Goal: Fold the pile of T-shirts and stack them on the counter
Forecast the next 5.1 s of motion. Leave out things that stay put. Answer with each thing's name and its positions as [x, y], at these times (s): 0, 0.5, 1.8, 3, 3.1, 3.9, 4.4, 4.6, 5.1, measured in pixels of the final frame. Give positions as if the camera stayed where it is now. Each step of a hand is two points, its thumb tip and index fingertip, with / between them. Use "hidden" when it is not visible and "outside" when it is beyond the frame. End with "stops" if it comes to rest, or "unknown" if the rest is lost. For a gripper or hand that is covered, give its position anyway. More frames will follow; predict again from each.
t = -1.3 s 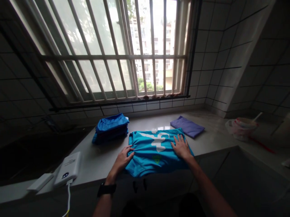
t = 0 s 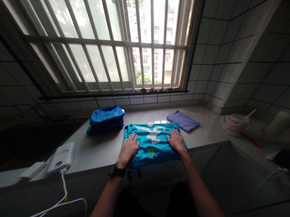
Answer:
turquoise T-shirt with white print: [153, 143] [153, 144] [154, 143] [149, 138] [148, 140] [144, 139] [149, 138] [149, 138] [148, 144]
left hand: [138, 142]/[138, 136] [138, 142]/[138, 136] [139, 142]/[138, 136] [142, 146]/[134, 142] [142, 147]/[134, 142] [151, 152]/[140, 150] [143, 157]/[140, 147] [143, 164]/[140, 149] [129, 172]/[138, 165]
right hand: [167, 136]/[170, 130] [173, 135]/[170, 135] [176, 135]/[171, 135] [162, 128]/[161, 125] [161, 132]/[162, 128] [156, 132]/[157, 126] [157, 145]/[156, 138] [160, 145]/[158, 139] [170, 160]/[161, 157]

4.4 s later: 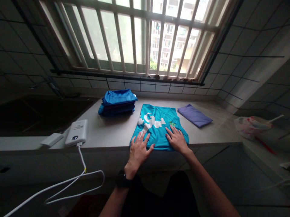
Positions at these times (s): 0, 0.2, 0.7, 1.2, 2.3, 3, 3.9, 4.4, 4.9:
turquoise T-shirt with white print: [159, 127] [159, 127] [158, 133] [160, 131] [156, 130] [158, 128] [152, 110] [116, 94] [117, 95]
left hand: [152, 144]/[149, 134] [151, 150]/[150, 136] [138, 155]/[148, 151] [141, 121]/[139, 112] [157, 148]/[152, 138] [144, 118]/[149, 113] [152, 103]/[148, 98] [112, 90]/[107, 89] [125, 97]/[124, 100]
right hand: [166, 135]/[165, 128] [169, 135]/[168, 129] [179, 151]/[169, 146] [183, 124]/[180, 114] [169, 125]/[161, 120] [169, 129]/[168, 130] [169, 126]/[169, 121] stops

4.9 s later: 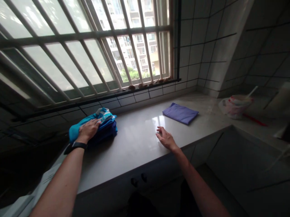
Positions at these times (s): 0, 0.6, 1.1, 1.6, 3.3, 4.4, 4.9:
purple T-shirt: [180, 113] [180, 113] [178, 112] [172, 125] [159, 143] [155, 147] [156, 145]
left hand: [103, 121]/[102, 124] [126, 135]/[127, 133] [131, 140]/[134, 138] [134, 139]/[135, 136] [144, 145]/[144, 135] [133, 135]/[134, 133] [131, 136]/[131, 133]
right hand: [158, 134]/[157, 127] [158, 133]/[157, 129] [178, 118]/[178, 115] [166, 116]/[167, 118] unknown

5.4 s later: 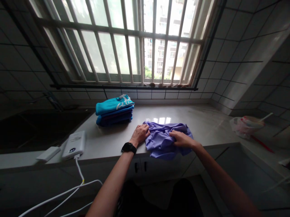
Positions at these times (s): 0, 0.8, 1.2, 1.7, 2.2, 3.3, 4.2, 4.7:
purple T-shirt: [167, 140] [166, 140] [162, 140] [162, 139] [155, 136] [162, 141] stops
left hand: [149, 130]/[149, 130] [149, 130]/[149, 128] [136, 124]/[136, 123] [149, 132]/[149, 128] [140, 117]/[137, 122] [147, 124]/[151, 117] [157, 135]/[157, 129] [157, 135]/[157, 129]
right hand: [174, 143]/[169, 141] [173, 141]/[171, 135] [183, 127]/[182, 125] [180, 128]/[180, 125] [186, 124]/[186, 124] [191, 124]/[188, 126] [191, 130]/[190, 131] [191, 130]/[190, 131]

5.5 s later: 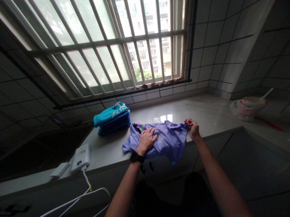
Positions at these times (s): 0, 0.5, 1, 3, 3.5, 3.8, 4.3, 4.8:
purple T-shirt: [161, 140] [161, 140] [160, 140] hidden [158, 139] [160, 141] [161, 147] [161, 153]
right hand: [189, 123]/[189, 126] [188, 124]/[189, 127] [189, 124]/[190, 127] [188, 118]/[187, 123] [187, 119]/[185, 124] [176, 123]/[176, 125] [171, 134]/[169, 133] [167, 132]/[170, 132]

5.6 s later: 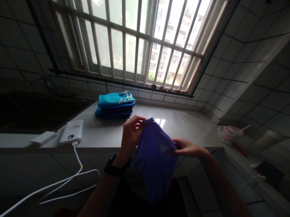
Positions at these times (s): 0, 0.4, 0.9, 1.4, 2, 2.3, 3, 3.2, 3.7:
purple T-shirt: [156, 158] [150, 159] [153, 150] [155, 143] [150, 145] [150, 145] [153, 142] stops
left hand: [150, 121]/[147, 123] [155, 123]/[156, 125] [140, 115]/[139, 114] [139, 103]/[140, 105] [146, 128]/[142, 122] [146, 127]/[144, 121] [142, 126]/[140, 120] stops
right hand: [173, 154]/[164, 147] [160, 168]/[152, 153] [176, 138]/[178, 139] [183, 124]/[181, 128] [170, 137]/[174, 131] [173, 131]/[174, 128] [175, 127]/[174, 125] stops

